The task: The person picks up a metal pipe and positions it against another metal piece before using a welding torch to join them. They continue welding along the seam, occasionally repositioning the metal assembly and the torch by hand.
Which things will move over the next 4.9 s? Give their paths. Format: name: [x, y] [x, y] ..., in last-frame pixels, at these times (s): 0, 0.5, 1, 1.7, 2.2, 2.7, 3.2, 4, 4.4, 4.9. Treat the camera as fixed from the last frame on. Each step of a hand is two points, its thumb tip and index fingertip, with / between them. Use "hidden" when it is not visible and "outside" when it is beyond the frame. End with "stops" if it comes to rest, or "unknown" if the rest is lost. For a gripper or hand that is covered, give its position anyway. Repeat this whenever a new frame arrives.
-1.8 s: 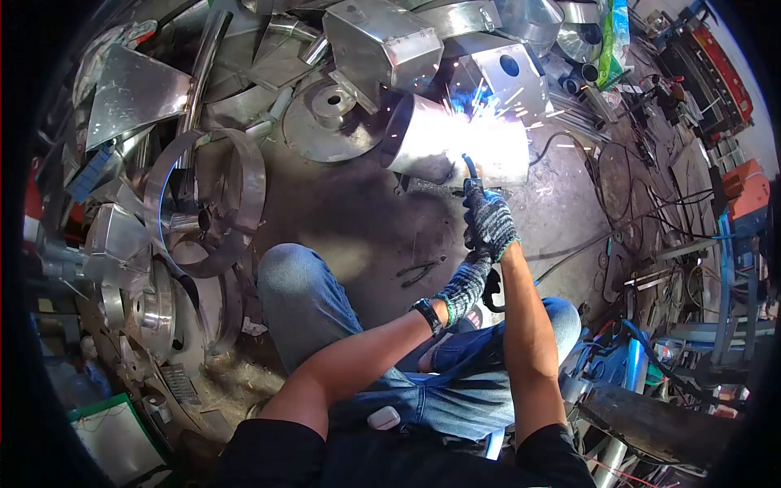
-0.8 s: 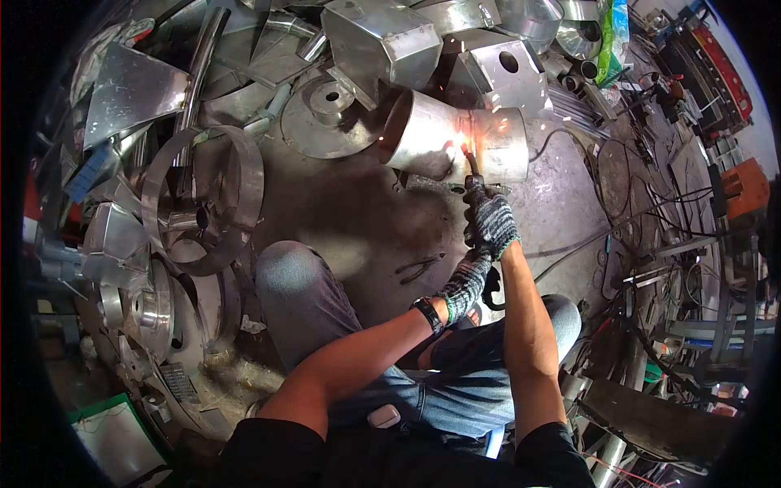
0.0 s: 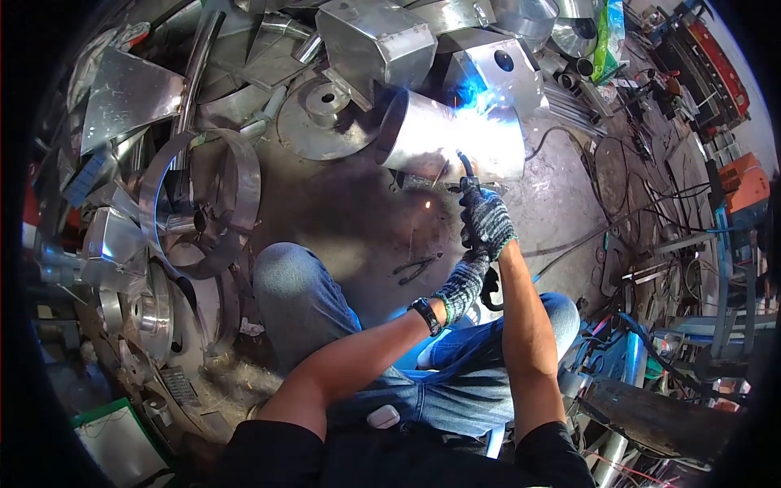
right hand: [465, 183]/[464, 204] [470, 175]/[464, 199] [459, 200]/[464, 188] [462, 190]/[461, 186] [471, 177]/[461, 204] [462, 190]/[464, 202] [464, 186]/[463, 202] [464, 192]/[464, 201] [462, 208]/[464, 196] [467, 195]/[465, 204]

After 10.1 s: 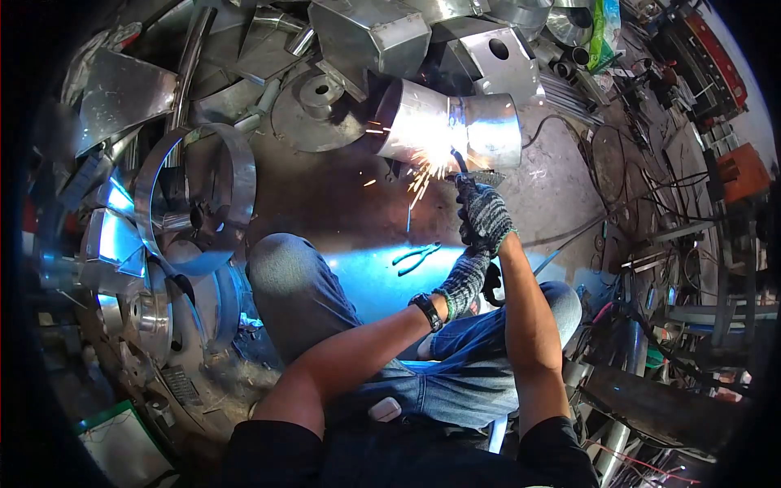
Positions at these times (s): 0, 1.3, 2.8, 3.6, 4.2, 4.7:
black welding torch: [465, 182] [465, 182] [560, 177] [535, 190] [514, 191] [520, 197]
wide steel pipe assembly: [449, 127] [449, 127] [447, 122] [468, 133] [450, 124] [464, 125]
left hand: [487, 243]/[496, 264] [490, 245]/[498, 264] [428, 127]/[429, 117] [472, 116]/[473, 113] [376, 108]/[386, 115] [393, 150]/[407, 154]
right hand: [457, 186]/[459, 199] [462, 203]/[458, 159] [556, 197]/[559, 179] [522, 219]/[532, 204] [504, 222]/[515, 207] [509, 238]/[526, 215]

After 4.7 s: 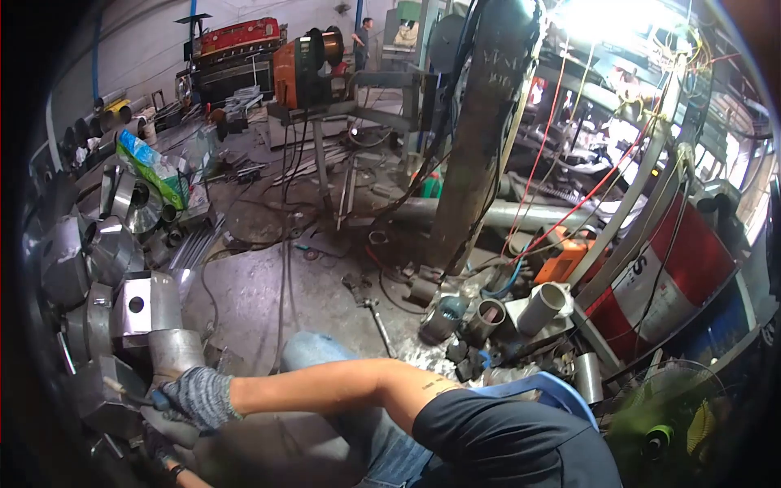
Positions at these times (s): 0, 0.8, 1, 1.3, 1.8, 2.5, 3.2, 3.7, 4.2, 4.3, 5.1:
black welding torch: [159, 400] [154, 385] [174, 371] [169, 386] [170, 400] stops
left hand: [186, 432]/[192, 423] [219, 407]/[225, 393] [228, 411]/[229, 402] [206, 402]/[234, 404] [205, 406]/[230, 403] [204, 406]/[231, 406] [204, 407]/[228, 406] [212, 407]/[229, 404] stops
right hand: [180, 413]/[174, 396] [169, 392]/[158, 374] [188, 388]/[180, 378] [189, 400]/[172, 389] [169, 402]/[186, 406] [178, 409]/[182, 404] [167, 402]/[186, 410] [206, 412]/[180, 397] [196, 413]/[184, 402] [198, 414]/[186, 403] [168, 409]/[186, 409]

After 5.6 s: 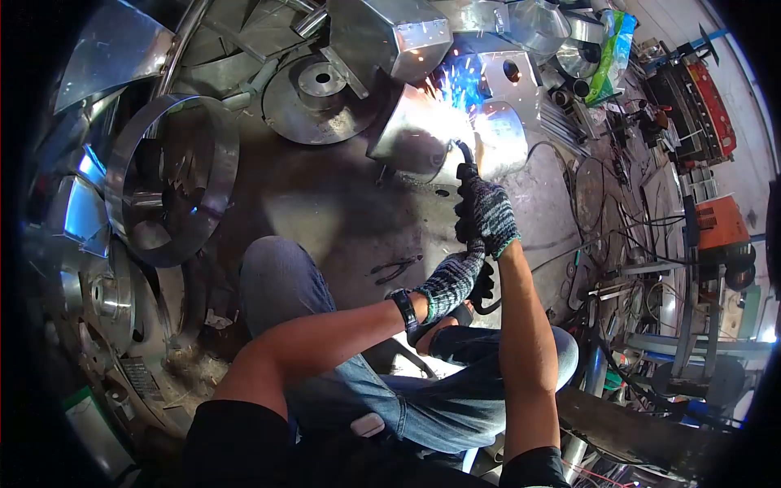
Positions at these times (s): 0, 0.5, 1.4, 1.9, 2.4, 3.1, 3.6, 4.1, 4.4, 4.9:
left hand: [479, 244]/[486, 276] [480, 254]/[489, 276] [479, 250]/[489, 277] [480, 258]/[490, 277] stops

